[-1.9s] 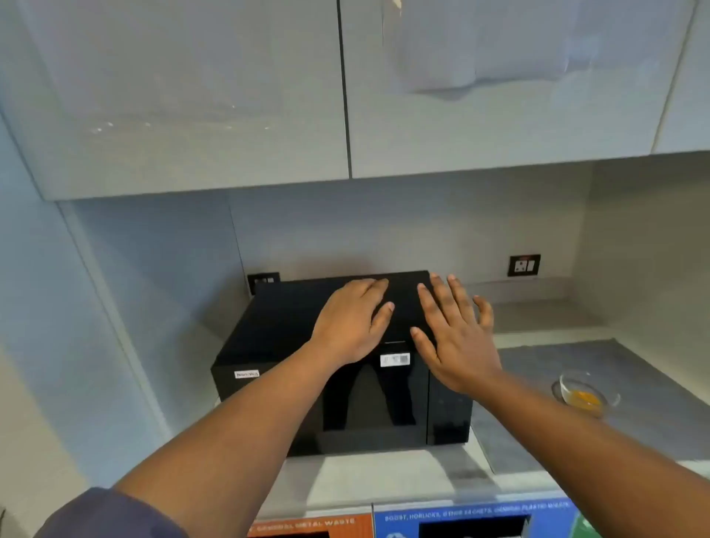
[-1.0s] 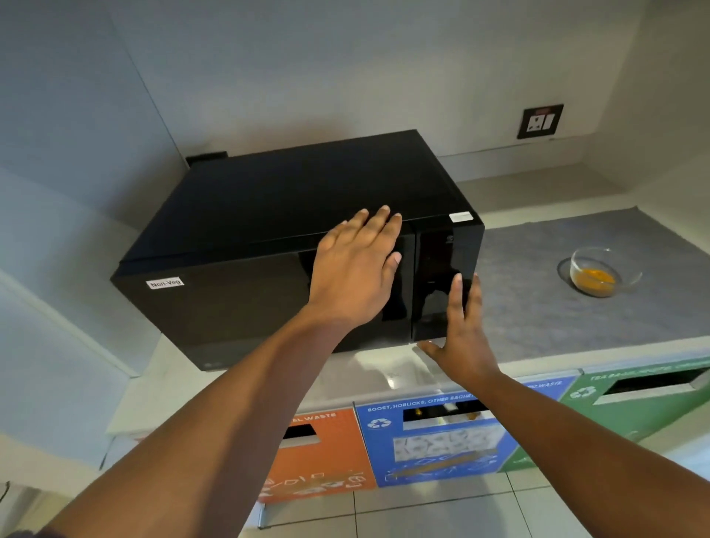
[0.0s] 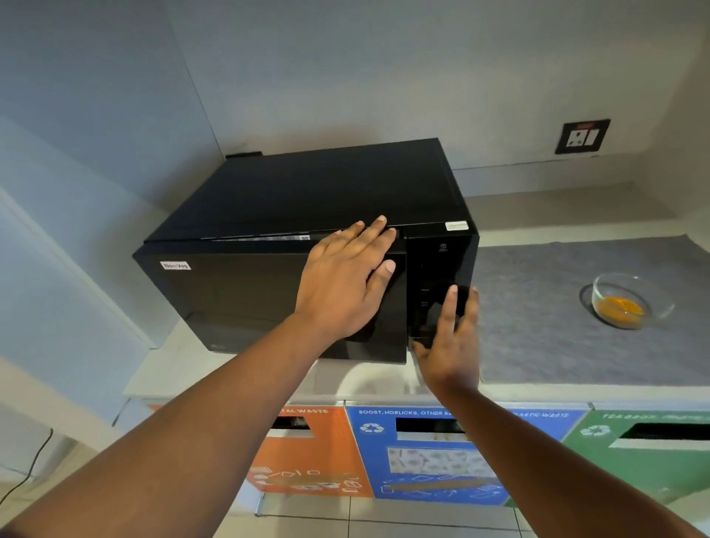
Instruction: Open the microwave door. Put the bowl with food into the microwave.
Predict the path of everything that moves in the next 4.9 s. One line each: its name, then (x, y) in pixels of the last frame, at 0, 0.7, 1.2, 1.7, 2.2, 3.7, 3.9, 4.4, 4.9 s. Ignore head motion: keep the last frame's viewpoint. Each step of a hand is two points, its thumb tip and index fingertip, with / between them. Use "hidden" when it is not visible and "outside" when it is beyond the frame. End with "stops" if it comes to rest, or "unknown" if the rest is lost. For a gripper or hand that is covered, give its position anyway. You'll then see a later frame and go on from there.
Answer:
black microwave door: (283, 302) (275, 336) (272, 365) (231, 408) (141, 408) (119, 394) stops
left hand: (386, 258)/(387, 229) (365, 282)/(370, 291) (288, 307)/(249, 260) (203, 329)/(151, 274) (152, 345)/(115, 282) (399, 254)/(396, 196) (518, 256)/(521, 198) (594, 276)/(578, 260) (611, 278)/(610, 284)
right hand: (411, 348)/(454, 285) (392, 272)/(380, 221) (355, 280)/(348, 216) (331, 280)/(335, 215) (320, 275)/(330, 214) (475, 261)/(498, 210) (578, 265)/(603, 221) (684, 286)/(694, 272) (676, 298)/(650, 299)

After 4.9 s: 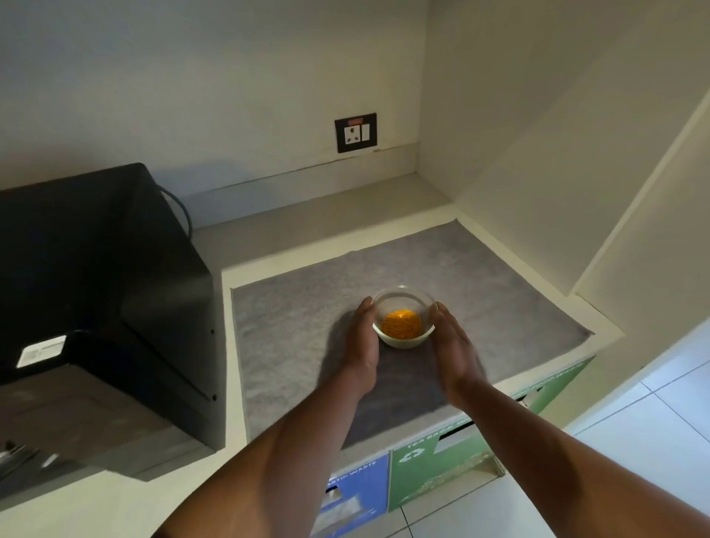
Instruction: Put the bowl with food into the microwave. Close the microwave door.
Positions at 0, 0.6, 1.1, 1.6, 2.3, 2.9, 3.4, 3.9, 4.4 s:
glass bowl with orange food: (403, 318) (331, 408) outside outside outside outside stops
left hand: (377, 301)/(385, 302) (290, 406)/(289, 399) outside outside outside outside outside unknown
right hand: (433, 311)/(420, 311) (367, 407)/(359, 382) outside outside outside outside outside outside outside

